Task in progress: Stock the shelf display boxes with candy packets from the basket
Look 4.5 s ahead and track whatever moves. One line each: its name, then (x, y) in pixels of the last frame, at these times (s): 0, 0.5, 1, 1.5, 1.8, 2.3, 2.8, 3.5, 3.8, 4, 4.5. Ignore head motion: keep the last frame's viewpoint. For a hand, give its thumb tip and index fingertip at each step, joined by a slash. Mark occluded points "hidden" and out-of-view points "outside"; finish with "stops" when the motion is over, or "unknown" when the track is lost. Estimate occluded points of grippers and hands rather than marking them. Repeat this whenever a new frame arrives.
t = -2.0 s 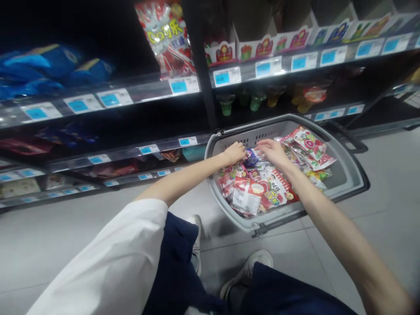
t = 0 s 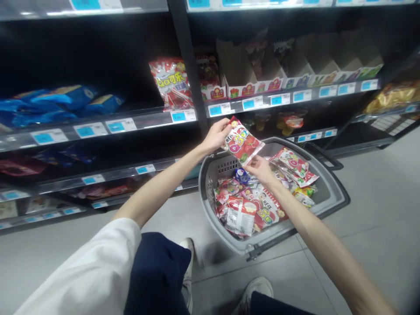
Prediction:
red strawberry QQ candy packet: (242, 143) (240, 149) (241, 150) (246, 151) (244, 146) (244, 158) (244, 158) (247, 157) (247, 157) (244, 152) (238, 159)
left hand: (233, 124)/(233, 127) (240, 133)/(237, 131) (237, 129)/(234, 129) (243, 156)/(238, 144) (243, 159)/(240, 145) (240, 175)/(240, 153) (238, 175)/(239, 153) (238, 172)/(237, 147) (238, 172)/(237, 151) (241, 163)/(240, 151) (240, 170)/(245, 162)
right hand: (241, 166)/(246, 159) (241, 167)/(243, 170) (242, 167)/(245, 167) (245, 163)/(247, 160) (245, 164)/(247, 161) (247, 161)/(251, 164) (248, 161)/(251, 163) (251, 158)/(253, 164) (250, 158)/(252, 163) (248, 157)/(247, 159) (245, 160)/(248, 157)

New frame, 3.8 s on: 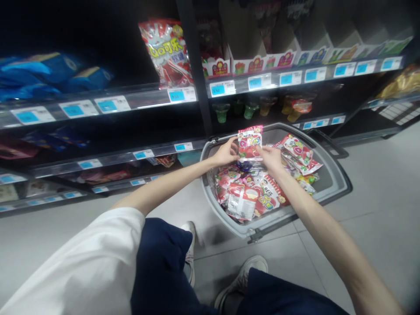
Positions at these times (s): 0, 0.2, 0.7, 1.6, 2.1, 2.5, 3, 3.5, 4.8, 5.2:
red strawberry QQ candy packet: (250, 144) (248, 138) (241, 145) (244, 147) (244, 147) (244, 147) (248, 144) (241, 141) (247, 146) (254, 152)
left hand: (240, 159)/(239, 137) (244, 150)/(243, 137) (243, 156)/(248, 149) (244, 161)/(247, 152) (244, 162)/(246, 152) (244, 162)/(247, 152) (246, 155)/(245, 140) (246, 155)/(247, 141) (250, 146)/(246, 143) (250, 152)/(249, 146)
right hand: (253, 145)/(255, 150) (252, 143)/(251, 145) (249, 146)/(251, 143) (249, 148)/(250, 148) (249, 149)/(248, 146) (249, 148)/(249, 148) (251, 145)/(253, 147) (246, 149)/(245, 147) (256, 142)/(262, 143) (258, 140)/(264, 142)

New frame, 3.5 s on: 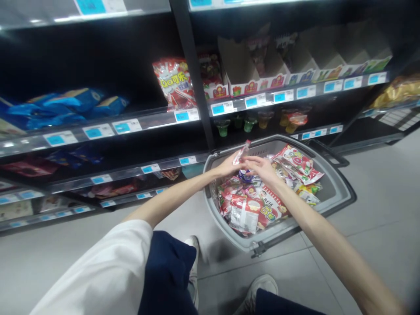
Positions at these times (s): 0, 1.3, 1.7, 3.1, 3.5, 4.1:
red strawberry QQ candy packet: (241, 154) (247, 158) (254, 163) (238, 57) hidden hidden
left hand: (247, 167)/(247, 153) (250, 158)/(246, 155) (250, 164)/(249, 158) (235, 67)/(237, 44) (248, 92)/(240, 90) (253, 107)/(255, 106)
right hand: (245, 161)/(245, 160) (255, 154)/(261, 155) (257, 152)/(262, 154) (255, 151)/(256, 154) (253, 153)/(256, 155) (259, 151)/(261, 154)

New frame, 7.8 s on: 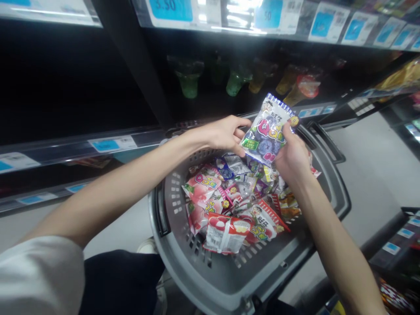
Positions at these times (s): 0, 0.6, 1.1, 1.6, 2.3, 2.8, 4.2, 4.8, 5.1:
blue blueberry QQ candy packet: (268, 130) (269, 130) (270, 130) (273, 122) (279, 105) (280, 115) (280, 110) (284, 118) (269, 144)
left hand: (248, 159)/(259, 137) (248, 158)/(264, 134) (247, 156)/(262, 124) (253, 145)/(275, 119) (264, 129)/(265, 126) (252, 152)/(265, 135) (265, 130)/(265, 126) (266, 123)/(265, 122) (270, 133)/(270, 138)
right hand: (285, 119)/(275, 120) (285, 120)/(274, 120) (289, 119)/(277, 117) (307, 113)/(278, 116) (299, 117)/(294, 122) (303, 118)/(298, 120) (301, 118)/(295, 123) (293, 124)/(292, 123) (292, 130)/(298, 116)

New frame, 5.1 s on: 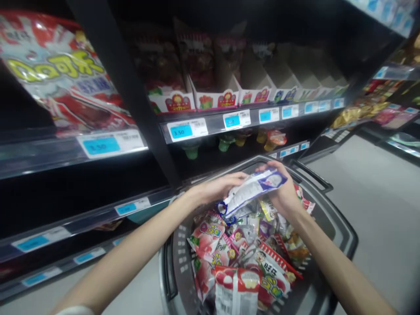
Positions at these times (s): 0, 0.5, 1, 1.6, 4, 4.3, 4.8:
blue blueberry QQ candy packet: (253, 189) (257, 179) (255, 179) (255, 170) hidden hidden hidden
left hand: (250, 182)/(254, 183) (240, 195)/(255, 200) (241, 194)/(260, 199) (249, 196)/(254, 160) (237, 200)/(240, 201) (233, 202)/(234, 202) (228, 203)/(232, 204)
right hand: (264, 177)/(268, 166) (271, 168)/(273, 170) (272, 166)/(272, 170) (242, 187)/(247, 168) (258, 165)/(267, 168) outside unknown

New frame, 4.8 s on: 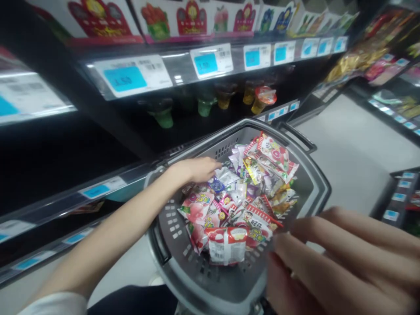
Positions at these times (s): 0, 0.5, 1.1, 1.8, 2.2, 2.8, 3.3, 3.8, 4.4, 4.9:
red and white lychee QQ candy packet: hidden hidden hidden (248, 214) (238, 186) (249, 152) (238, 127) (236, 130) (241, 135) (240, 134)
left hand: (216, 173)/(220, 173) (205, 183)/(203, 185) (209, 190)/(218, 188) (216, 182)/(216, 182) (236, 174)/(224, 181) (239, 169)/(233, 152) (235, 154)/(225, 131) (235, 157)/(227, 129) (237, 162)/(233, 133) (240, 166)/(234, 133)

